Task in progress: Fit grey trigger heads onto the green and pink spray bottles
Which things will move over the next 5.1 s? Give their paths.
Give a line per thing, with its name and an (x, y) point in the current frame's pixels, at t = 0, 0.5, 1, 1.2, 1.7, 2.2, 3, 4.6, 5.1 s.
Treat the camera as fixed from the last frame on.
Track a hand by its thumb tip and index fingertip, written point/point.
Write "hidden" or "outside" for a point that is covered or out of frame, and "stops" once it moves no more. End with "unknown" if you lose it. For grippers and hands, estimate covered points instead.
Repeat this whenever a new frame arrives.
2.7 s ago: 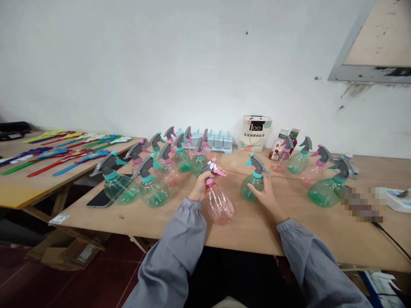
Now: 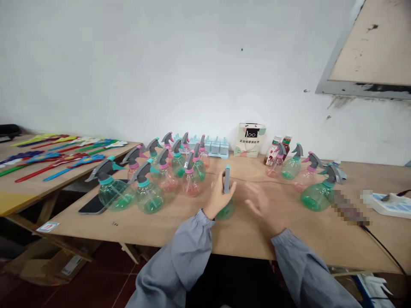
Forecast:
green spray bottle with grey trigger: (225, 198) (217, 201) (215, 205) (216, 205) (215, 209) (220, 207) (219, 210) (178, 195) (178, 195)
pink spray bottle with grey trigger: (274, 164) (274, 164) (267, 170) (256, 187) (252, 191) (251, 192) (252, 192) (232, 197) (221, 199)
left hand: (237, 184)/(229, 172) (225, 181)/(224, 174) (221, 179)/(223, 176) (218, 175)/(223, 173) (216, 182)/(220, 181) (217, 180)/(220, 180) (220, 183)/(223, 185) (247, 186)/(236, 168) (232, 182)/(231, 171)
right hand: (249, 199)/(248, 185) (279, 172)/(285, 166) (264, 166)/(269, 166) (252, 183)/(258, 180) (247, 188)/(253, 184) (248, 188)/(253, 183) (248, 188)/(253, 183) (233, 201)/(231, 190) (313, 184)/(347, 182)

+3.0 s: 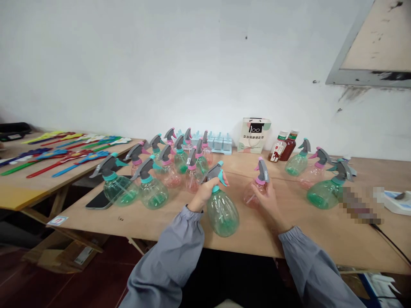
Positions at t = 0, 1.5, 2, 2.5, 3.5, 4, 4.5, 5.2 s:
green spray bottle with grey trigger: (222, 207) (181, 192) stops
pink spray bottle with grey trigger: (256, 189) (236, 194) (224, 196) (224, 194) (227, 198) (226, 199) (224, 192) (222, 184)
green spray bottle with grey trigger: (327, 190) (327, 190) (327, 189) (292, 194) (257, 185) stops
left hand: (223, 180)/(226, 182) (251, 184)/(240, 165) (236, 179)/(235, 168) (234, 173)/(233, 172) (223, 175)/(223, 173) (225, 176)/(228, 173) unknown
right hand: (252, 185)/(257, 180) (236, 198)/(234, 187) (321, 181)/(359, 180) (283, 190)/(296, 184) (253, 183)/(259, 174) stops

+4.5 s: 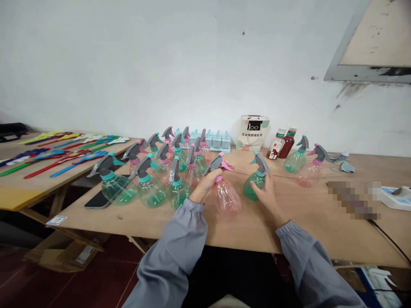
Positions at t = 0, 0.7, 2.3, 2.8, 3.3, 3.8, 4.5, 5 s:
pink spray bottle with grey trigger: (222, 189) (220, 182) (224, 149) stops
green spray bottle with grey trigger: (256, 182) (255, 183) (247, 185) (228, 194) (224, 194) (222, 200) (218, 204) (222, 201)
pink spray bottle with grey trigger: (311, 169) (311, 169) (311, 169) (312, 171) (278, 178) (257, 185) stops
right hand: (251, 181)/(258, 171) (251, 181)/(257, 172) (241, 187)/(244, 177) (309, 162)/(328, 160) (274, 174)/(282, 170) (249, 184)/(256, 175) stops

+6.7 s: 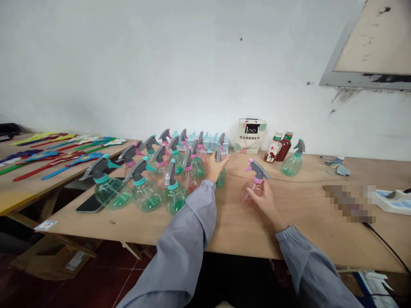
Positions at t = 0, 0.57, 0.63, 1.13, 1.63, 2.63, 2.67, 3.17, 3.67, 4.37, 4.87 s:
green spray bottle with grey trigger: (219, 171) (220, 162) stops
pink spray bottle with grey trigger: (254, 188) (254, 188) (253, 189) (232, 192) (229, 204) (223, 201) (222, 202) (225, 201) (222, 202) (217, 182) (219, 182)
green spray bottle with grey trigger: (293, 161) (293, 161) (293, 161) (293, 161) (278, 170) (249, 190) stops
left hand: (229, 157)/(224, 154) (231, 153)/(212, 142) (232, 155)/(212, 143) (246, 181)/(238, 168) (235, 176)/(236, 179) (231, 172)/(229, 179) (230, 171)/(228, 180) (227, 169)/(225, 179) (229, 171)/(228, 179) (229, 165)/(224, 166) (230, 173)/(220, 164)
right hand: (248, 187)/(254, 180) (248, 188)/(255, 179) (248, 187)/(255, 179) (260, 177)/(259, 173) unknown

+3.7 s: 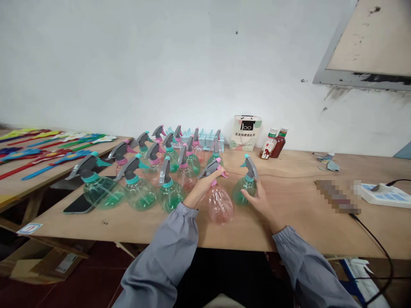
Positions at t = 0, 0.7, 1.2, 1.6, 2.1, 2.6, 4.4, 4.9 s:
pink spray bottle with grey trigger: (218, 198) (213, 180) (215, 179) (218, 182) stops
green spray bottle with grey trigger: (245, 186) (245, 187) (244, 188) (244, 187) (244, 194) (237, 192) (273, 182) (284, 166)
left hand: (225, 168)/(225, 176) (225, 162)/(220, 163) (226, 170)/(216, 161) (227, 184)/(218, 175) stops
right hand: (242, 189)/(247, 179) (241, 189)/(246, 179) (241, 176)/(247, 159) (246, 166)/(239, 159) (248, 170)/(244, 164) (244, 171)/(241, 163) (267, 176)/(279, 167) (277, 170)/(292, 167)

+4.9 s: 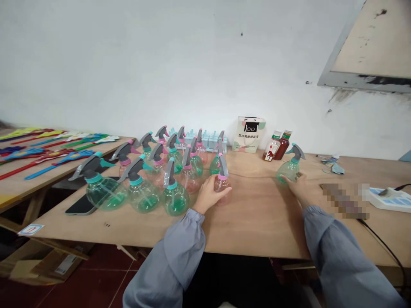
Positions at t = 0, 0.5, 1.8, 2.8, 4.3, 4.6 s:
green spray bottle with grey trigger: (216, 163) (216, 163) (218, 166) (222, 175) stops
pink spray bottle with grey trigger: (222, 185) (223, 185) (246, 191) (238, 194) (296, 187) (306, 185)
left hand: (229, 188)/(222, 178) (231, 190)/(223, 178) (222, 175)/(212, 164) (231, 185)/(216, 172) (228, 186)/(217, 171) (228, 186)/(216, 172)
right hand: (280, 173)/(296, 169) (282, 168)/(301, 165) (245, 166)/(241, 165) (246, 161)/(242, 166) (299, 165)/(303, 161) (308, 162)/(312, 159)

